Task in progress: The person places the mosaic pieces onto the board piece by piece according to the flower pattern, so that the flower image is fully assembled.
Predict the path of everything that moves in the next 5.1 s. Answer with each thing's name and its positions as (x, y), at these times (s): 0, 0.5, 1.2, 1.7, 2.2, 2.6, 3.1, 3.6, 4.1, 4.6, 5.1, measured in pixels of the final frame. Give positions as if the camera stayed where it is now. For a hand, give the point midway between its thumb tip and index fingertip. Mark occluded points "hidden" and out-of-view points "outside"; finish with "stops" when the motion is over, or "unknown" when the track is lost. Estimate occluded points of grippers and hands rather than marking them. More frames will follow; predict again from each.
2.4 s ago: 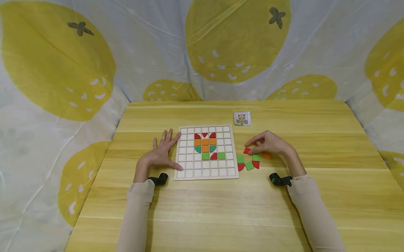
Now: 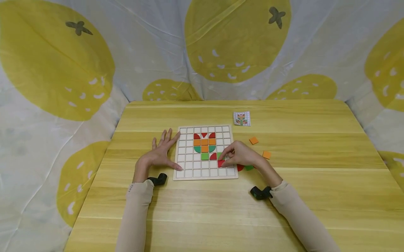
orange square tile: (254, 141) (252, 141) (251, 141) (246, 142) (221, 157) (216, 164) stops
right hand: (217, 165) (230, 150) (250, 143) (245, 145) (221, 158) (215, 166) (212, 165) (211, 165) (232, 150) (238, 159) (240, 154)

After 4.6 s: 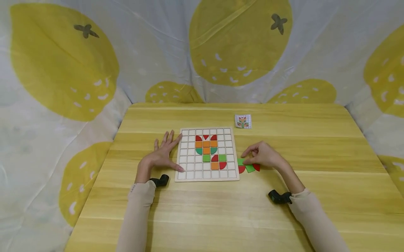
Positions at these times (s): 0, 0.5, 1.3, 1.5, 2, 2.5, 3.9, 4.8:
green square tile: (241, 162) (243, 156) (231, 154) (216, 163) (209, 166) stops
green square tile: (257, 160) (257, 160) (257, 160) (257, 160) (257, 160) (257, 160) (256, 160) (251, 152)
right hand: (239, 161) (241, 157) (228, 156) (214, 165) (206, 168) (204, 168) (252, 160) (249, 155)

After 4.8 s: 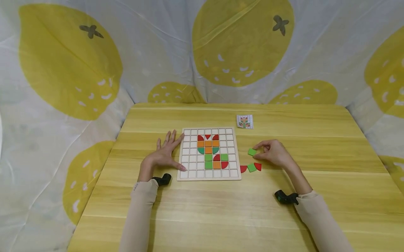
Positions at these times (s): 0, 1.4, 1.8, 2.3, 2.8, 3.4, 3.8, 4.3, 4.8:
green square tile: (252, 152) (212, 173) (209, 173) stops
red quarter-circle tile: (258, 166) (258, 166) (258, 166) (258, 166) (258, 166) (258, 166) (255, 161) (256, 152) (253, 153)
right hand: (250, 154) (210, 175) (206, 175) (205, 175) (227, 163) (255, 165) (252, 161) (255, 153) (254, 154)

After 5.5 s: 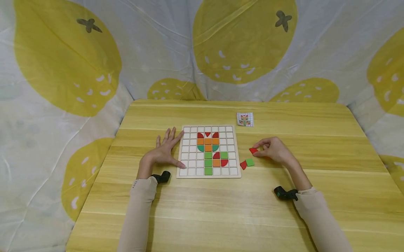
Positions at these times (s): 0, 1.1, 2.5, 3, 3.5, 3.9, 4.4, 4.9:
red quarter-circle tile: (253, 150) (205, 155) (200, 156) stops
orange square tile: (269, 155) (269, 155) (269, 155) (269, 155) (269, 155) (269, 155) (264, 153) (257, 153)
right hand: (250, 152) (202, 157) (208, 156) (242, 147) (258, 146) (263, 153) (260, 155) (255, 154)

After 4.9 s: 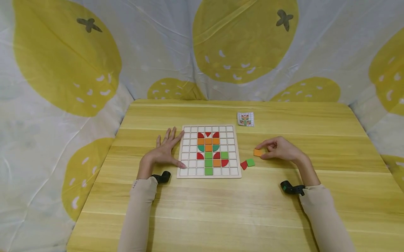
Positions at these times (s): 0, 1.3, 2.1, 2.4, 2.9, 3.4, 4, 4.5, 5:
orange square tile: (258, 153) (218, 158) (200, 164) stops
green square tile: (250, 162) (250, 162) (250, 162) (250, 162) (250, 162) (250, 162) (251, 159) (245, 152) (205, 155)
right hand: (255, 154) (215, 159) (197, 165) (197, 164) (220, 152) (248, 158) (249, 161) (243, 153) (202, 157)

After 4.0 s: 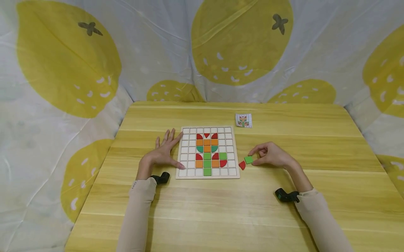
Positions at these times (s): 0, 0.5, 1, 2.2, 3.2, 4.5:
green square tile: (249, 160) (243, 152) (203, 155) (192, 157) stops
red quarter-circle tile: (242, 165) (242, 165) (242, 165) (242, 165) (243, 165) (248, 156)
right hand: (247, 161) (241, 154) (201, 157) (188, 158) (236, 164) (243, 157)

